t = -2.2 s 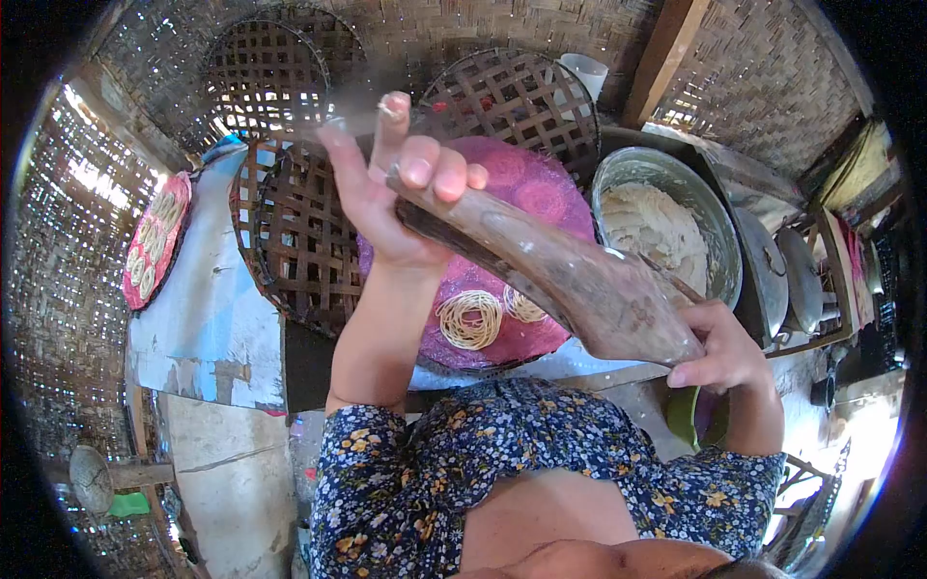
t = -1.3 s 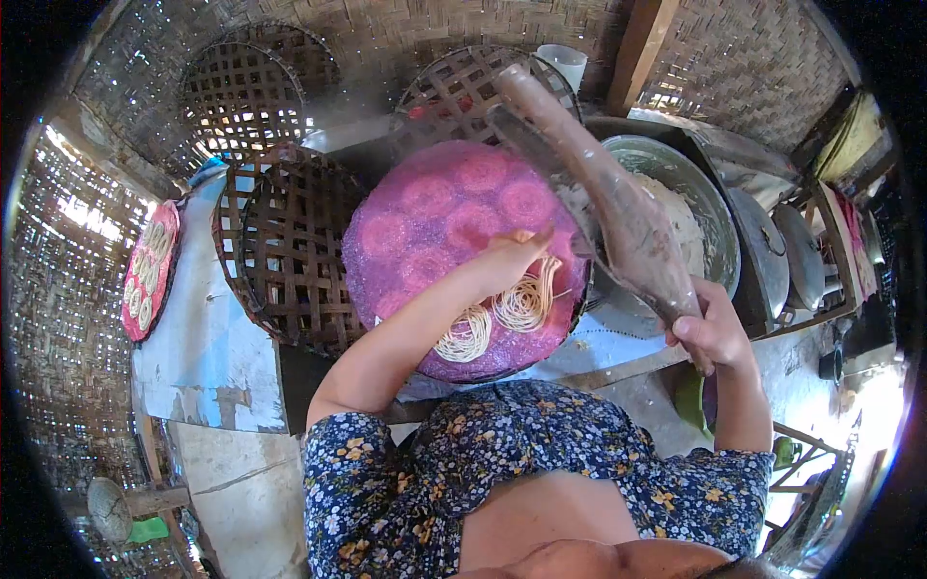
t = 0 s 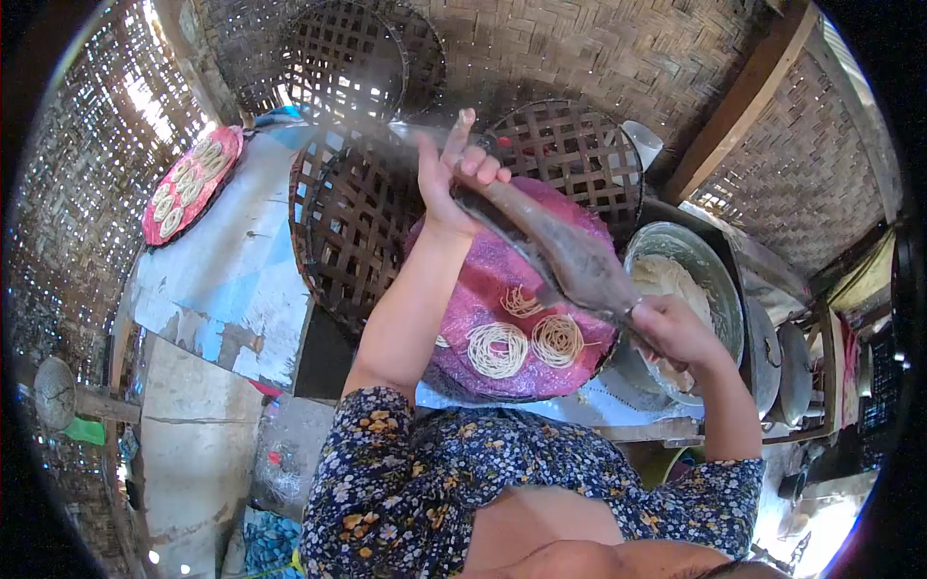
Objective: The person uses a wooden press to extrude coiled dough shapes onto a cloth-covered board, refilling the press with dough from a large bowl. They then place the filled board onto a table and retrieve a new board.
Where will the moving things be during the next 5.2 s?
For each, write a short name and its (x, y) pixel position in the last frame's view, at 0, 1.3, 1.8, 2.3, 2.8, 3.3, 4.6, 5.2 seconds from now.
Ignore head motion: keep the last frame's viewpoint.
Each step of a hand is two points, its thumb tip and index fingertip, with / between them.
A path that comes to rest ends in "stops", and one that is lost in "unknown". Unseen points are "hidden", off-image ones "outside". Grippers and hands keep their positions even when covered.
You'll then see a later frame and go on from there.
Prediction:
wooden dough press: (565, 258) (576, 269) (589, 260) (643, 243) (641, 239) (754, 378) (731, 346) (678, 283)
wooden spatula: (701, 376) (701, 376) (701, 376) (701, 376) (701, 376) (701, 376) (701, 376) (676, 367)
left hand: (407, 138)/(463, 113) (416, 128)/(491, 106) (573, 255)/(575, 263) (539, 284)/(530, 262) (631, 268)/(621, 235) (677, 393)/(679, 376) (686, 356)/(681, 337) (691, 271)/(691, 242)
right hand: (632, 308)/(632, 335) (640, 342)/(640, 327) (643, 332)/(640, 320) (676, 315)/(667, 325) (656, 337)/(656, 308) (764, 418)/(804, 383) (826, 340)/(837, 340) (682, 367)/(684, 355)

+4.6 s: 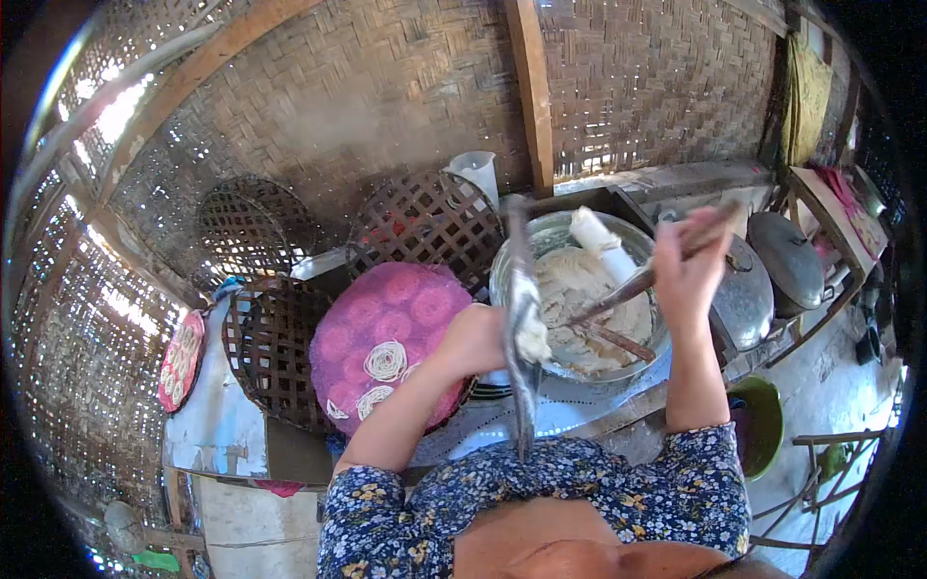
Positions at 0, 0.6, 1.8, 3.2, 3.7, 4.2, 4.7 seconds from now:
wooden dough press: (527, 321) (390, 310) (427, 330) (489, 324) (461, 320) (460, 314) (489, 323)
wooden spatula: (618, 342) (594, 348) (616, 312) (524, 280) (538, 256) (531, 294) (531, 279)
left hand: (516, 348)/(506, 334) (410, 291)/(398, 269) (433, 315)/(437, 306) (493, 315)/(483, 298) (466, 306)/(466, 289) (460, 292)/(468, 281) (486, 309)/(476, 298)
right hand: (668, 230)/(692, 216) (603, 343)/(603, 331) (630, 314)/(639, 315) (582, 270)/(587, 265) (593, 262)/(599, 240) (568, 301)/(576, 278) (570, 281)/(586, 262)

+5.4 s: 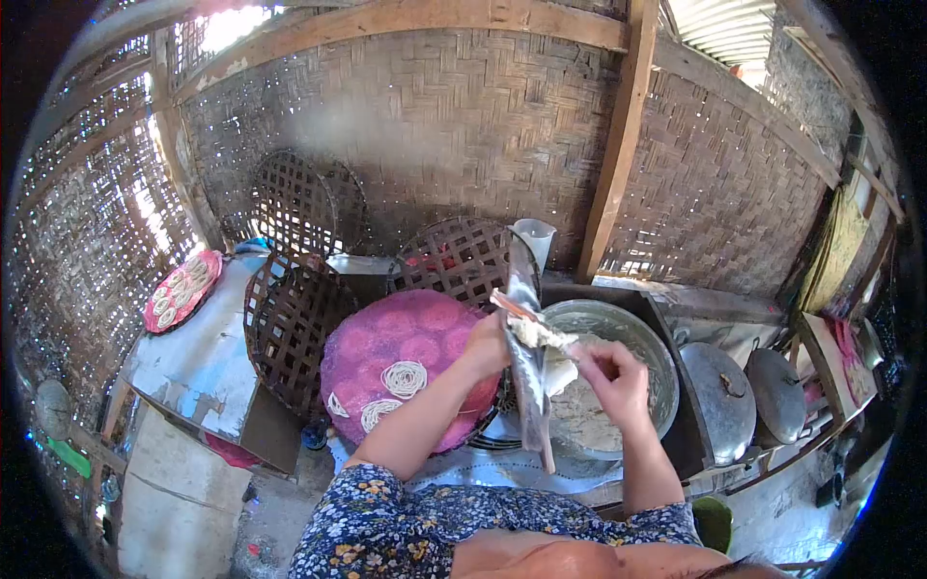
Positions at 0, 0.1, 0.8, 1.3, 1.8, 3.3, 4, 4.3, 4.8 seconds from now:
wooden dough press: (527, 355) (513, 344) (518, 352) (477, 337) (464, 341) (465, 308) (451, 322) (454, 322) (453, 306)
wooden spatula: (543, 327) (570, 337) (557, 348) (593, 367) (593, 420) stops
left hand: (530, 336)/(531, 320) (518, 336)/(518, 318) (516, 333)/(518, 325) (498, 332)/(492, 307) (466, 339)/(473, 292) (414, 311)/(449, 236) (361, 256)/(383, 260) (365, 264)/(386, 270) (345, 251)/(365, 261)
right hand: (590, 360)/(598, 357) (600, 365)/(608, 363) (580, 368)/(594, 365) (612, 384)/(619, 383) (588, 383)/(503, 394) (544, 389)/(497, 381) (504, 344)/(494, 362) (523, 355)/(516, 361) (537, 368)/(530, 352)

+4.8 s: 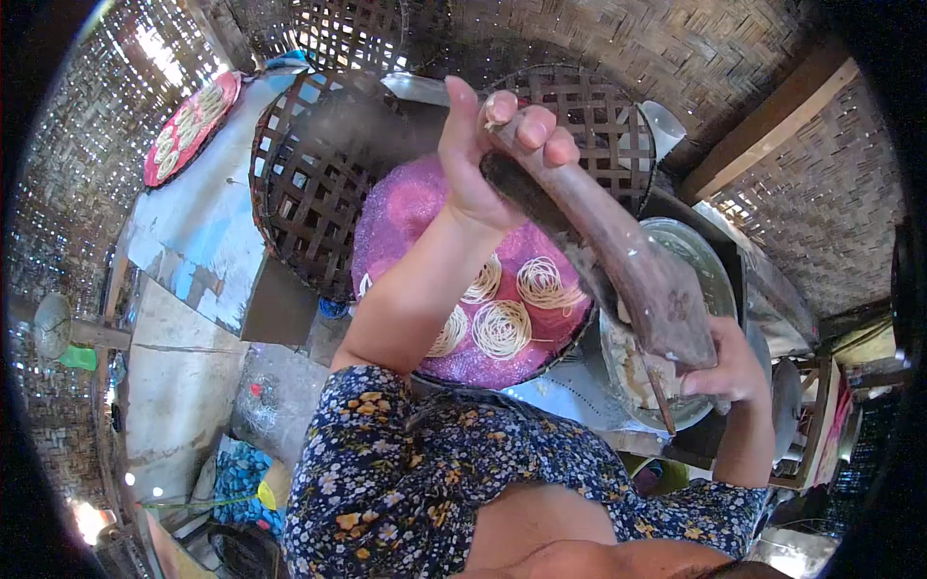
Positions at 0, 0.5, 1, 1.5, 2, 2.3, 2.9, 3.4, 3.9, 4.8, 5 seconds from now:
wooden dough press: (623, 261) (608, 272) (613, 283) (667, 257) (592, 239) (383, 323) (273, 379) (275, 380) (280, 380) (281, 386) (279, 388)
left hand: (433, 87)/(483, 122) (425, 77)/(474, 121) (577, 232)/(581, 253) (570, 271)/(566, 258) (563, 274)/(569, 223) (448, 292)/(432, 249) (307, 334)/(299, 309) (303, 338)/(297, 317) (293, 328)/(302, 303) (302, 342)/(302, 325) (303, 343)/(306, 330)
right hand: (684, 392)/(665, 332) (663, 401)/(651, 332) (664, 394)/(660, 334) (679, 363)/(674, 316) (633, 381)/(628, 320) (595, 320)/(599, 308) (573, 317)/(582, 316) (579, 287)/(573, 277) (573, 355)/(557, 346) (548, 360)/(549, 345) (539, 362)/(548, 349)

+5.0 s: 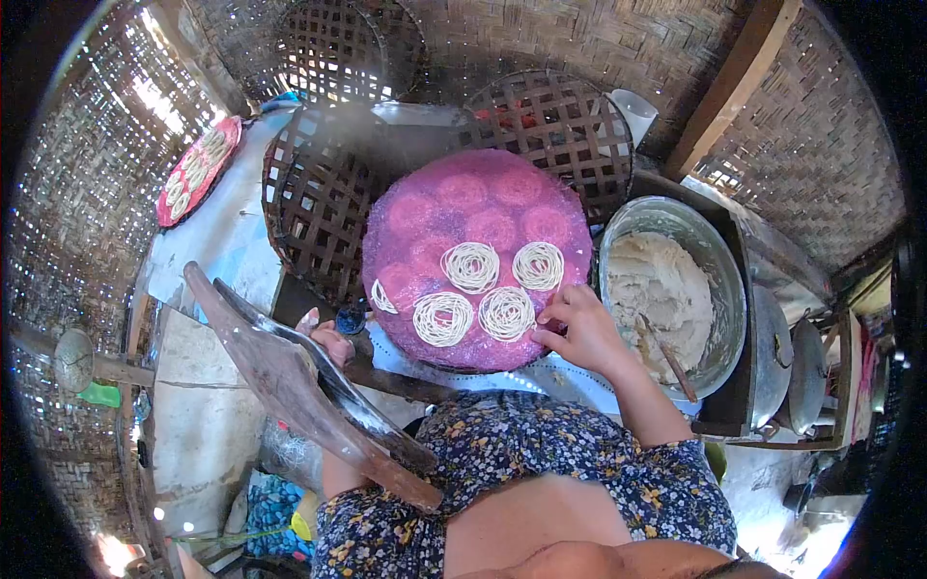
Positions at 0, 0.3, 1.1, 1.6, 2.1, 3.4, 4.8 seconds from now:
wooden dough press: (301, 384) (304, 382) (302, 375) (300, 384) (487, 245) (591, 252) (623, 253)
left hand: (321, 338)/(324, 330) (321, 337)/(328, 337) (327, 324)/(314, 309) (324, 331)/(323, 318) (487, 255)/(468, 232) (411, 97)/(484, 65) (593, 249)/(601, 256)
right hand: (543, 336)/(550, 323) (538, 333)/(544, 326) (612, 268)/(608, 275) (581, 320)/(575, 318) (614, 375)/(561, 344) (650, 322)/(645, 334) (668, 336)/(667, 326)

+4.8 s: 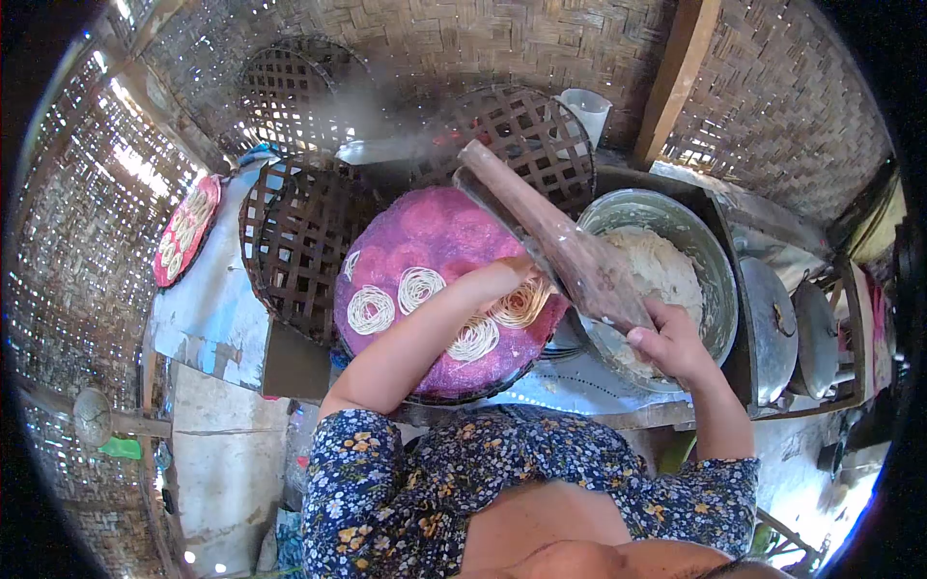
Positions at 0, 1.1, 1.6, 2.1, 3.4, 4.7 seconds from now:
wooden dough press: (572, 258) (471, 216) (466, 203) (479, 214) (466, 182) (307, 392)
left hand: (547, 258)/(561, 263) (330, 149)/(374, 120) (298, 139)/(346, 101) (301, 139)/(349, 110) (444, 191)/(466, 196) (311, 349)/(293, 328)
right hand: (629, 334)/(633, 323) (533, 231)/(544, 274) (537, 234)/(558, 252) (556, 257)/(581, 260) (525, 231)/(541, 238) (743, 466)/(670, 350)

